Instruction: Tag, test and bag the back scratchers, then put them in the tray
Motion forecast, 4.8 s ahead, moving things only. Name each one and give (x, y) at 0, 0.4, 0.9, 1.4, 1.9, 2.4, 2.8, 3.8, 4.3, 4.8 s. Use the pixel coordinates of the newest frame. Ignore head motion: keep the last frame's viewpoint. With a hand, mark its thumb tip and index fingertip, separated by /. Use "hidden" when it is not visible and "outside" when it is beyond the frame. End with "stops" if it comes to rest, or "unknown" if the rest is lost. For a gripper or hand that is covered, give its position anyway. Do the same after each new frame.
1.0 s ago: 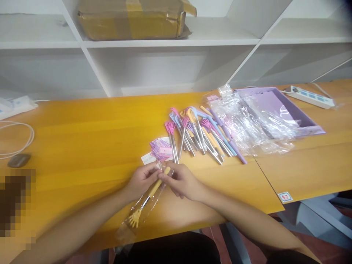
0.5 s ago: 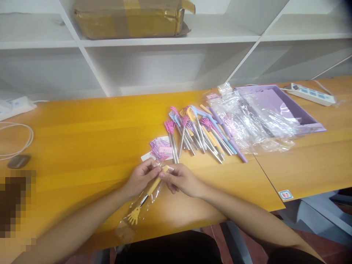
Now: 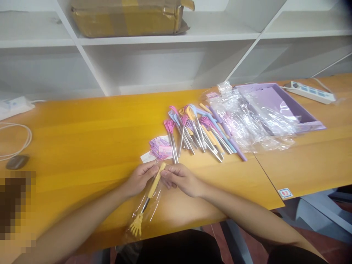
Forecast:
yellow back scratcher in clear bag: (148, 199) (147, 203) (163, 148) (141, 170) (148, 204) (149, 205) (150, 206) (155, 205) (157, 206) (154, 206)
left hand: (159, 166)/(167, 174) (158, 165)/(165, 172) (114, 140)/(143, 141) (132, 142)/(137, 146) (163, 177)/(166, 168) (164, 178)/(168, 170) (164, 181)/(167, 182) (165, 183)/(168, 184) (166, 188)/(172, 178) (167, 188)/(169, 188)
right hand: (162, 172)/(170, 186) (165, 169)/(165, 183) (193, 140)/(191, 151) unknown

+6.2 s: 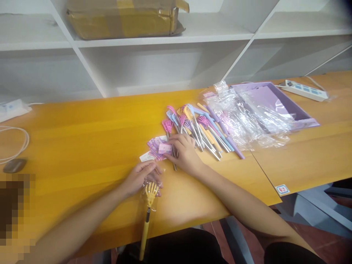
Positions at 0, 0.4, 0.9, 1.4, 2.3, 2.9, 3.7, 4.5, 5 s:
yellow back scratcher in clear bag: (147, 218) (147, 218) (147, 218) (148, 218) (150, 220) (151, 219) (151, 219) (156, 207) (155, 205)
small pink label card: (165, 149) (164, 152) (163, 152) (165, 152) (160, 160) (157, 162) (154, 173) (159, 164) (156, 160)
left hand: (156, 164)/(159, 174) (152, 159)/(161, 168) (152, 159)/(161, 169) (153, 159)/(163, 167) (156, 160)/(161, 166) (154, 160)/(159, 165) (153, 159)/(161, 162) (161, 168)/(165, 166) (159, 166)/(163, 159)
right hand: (165, 152)/(167, 145) (162, 156)/(165, 149) (163, 154)/(165, 147) (162, 154)/(165, 150) (166, 161)/(168, 160) (164, 164)/(164, 163) (161, 175)/(156, 171) (167, 160)/(163, 159) (163, 169)/(161, 166)

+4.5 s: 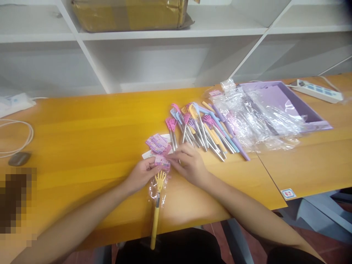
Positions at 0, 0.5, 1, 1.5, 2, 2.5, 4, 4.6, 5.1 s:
yellow back scratcher in clear bag: (157, 205) (156, 204) (158, 207) (163, 200) (167, 201) (318, 81) (262, 105) hidden hidden
small pink label card: (162, 163) (159, 158) (160, 161) (156, 157) (158, 158) (317, 52) hidden hidden hidden
pile of clear plastic bags: (253, 119) (253, 119) (253, 119) (253, 119) (253, 119) (253, 119) (253, 119) (253, 119) (244, 113)
left hand: (164, 167)/(167, 164) (162, 165)/(165, 158) (161, 162)/(165, 161) (155, 159)/(158, 154) (156, 161)/(159, 153) (154, 161)/(163, 160) (157, 159)/(162, 165) (159, 160)/(163, 166) (161, 160)/(163, 166)
right hand: (170, 159)/(166, 158) (166, 168)/(163, 165) (161, 163)/(169, 161) (169, 165)/(172, 159) (167, 201)/(168, 200) (315, 82)/(310, 84) (250, 96)/(251, 104) unknown

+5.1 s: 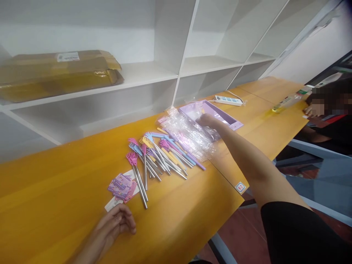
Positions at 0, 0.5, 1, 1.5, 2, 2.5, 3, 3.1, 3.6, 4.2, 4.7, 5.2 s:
stack of pink label cards: (122, 188) (122, 188) (122, 188) (122, 188) (122, 188) (122, 188) (127, 188) (129, 186) (96, 204) (97, 202) stops
pile of clear plastic bags: (190, 133) (189, 132) (189, 132) (189, 132) (190, 133) (192, 135) (189, 143) stops
left hand: (123, 213)/(130, 217) (124, 214)/(130, 217) (123, 215)/(130, 217) (124, 215)/(131, 217) (125, 215)/(131, 216) (126, 218)/(131, 219) (136, 198)/(129, 172) (139, 194)/(135, 169) (103, 202)/(108, 198) (103, 201)/(109, 193) stops
right hand: (195, 120)/(198, 119) (182, 123)/(190, 108) (206, 124)/(207, 126) (209, 121)/(211, 117) (204, 129)/(198, 123) (200, 131)/(195, 129) (159, 198)/(156, 203) (147, 223)/(142, 230) (158, 173)/(156, 178) (167, 150)/(167, 149) (175, 146)/(172, 140) (172, 146)/(170, 141)

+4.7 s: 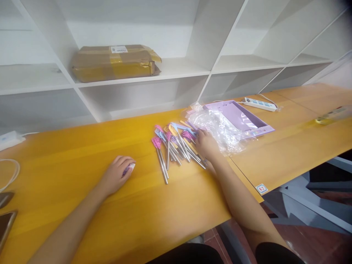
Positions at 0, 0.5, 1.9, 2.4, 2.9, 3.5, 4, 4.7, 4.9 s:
stack of pink label cards: (128, 169) (128, 168) (127, 169) (121, 172) stops
pink claw with telescopic metal rod: (191, 142) (191, 142) (200, 145) (179, 162) (157, 181) (160, 167) (171, 162) (168, 166) (168, 168)
pink handle grip: hidden hidden hidden (166, 158) (132, 183) (144, 190) (138, 181) (138, 185) (137, 185)
left hand: (132, 167)/(136, 164) (131, 167)/(136, 164) (128, 165)/(132, 162) (134, 175)/(140, 169) (129, 179)/(136, 179) (141, 189)/(143, 202) (140, 183)/(145, 173) (141, 185)/(146, 176) (141, 186)/(146, 177)
right hand: (197, 137)/(194, 132) (195, 136)/(193, 132) (194, 140)/(199, 144) (163, 165)/(168, 165) (148, 170)/(145, 176) (163, 153)/(160, 163) (177, 152)/(175, 159) (173, 158)/(169, 166) (171, 161)/(168, 168)

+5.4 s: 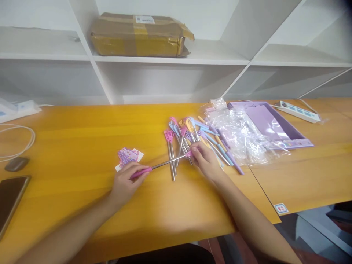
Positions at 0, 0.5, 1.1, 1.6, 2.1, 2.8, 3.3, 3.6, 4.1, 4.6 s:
pink claw with telescopic metal rod: (177, 158) (172, 164) (165, 173) (165, 174) (167, 173) (173, 175) (188, 187) (179, 175) (184, 187) (175, 201)
pink handle grip: (141, 172) (140, 176) (140, 180) (141, 181) (146, 179) (116, 182) (54, 208) (58, 207) (63, 204) (108, 214)
left hand: (147, 173)/(150, 169) (148, 175)/(150, 174) (149, 180)/(149, 179) (150, 181)/(149, 180) (152, 181)/(155, 175) (118, 179)/(124, 177) (61, 202)/(63, 201) unknown
right hand: (192, 148)/(191, 153) (182, 157)/(181, 161) (175, 168)/(173, 171) (174, 171)/(172, 172) (174, 174)/(169, 172) (208, 172)/(201, 173) (274, 170)/(273, 175) (265, 173)/(264, 172) (274, 183)/(264, 173) (224, 194)/(214, 192)

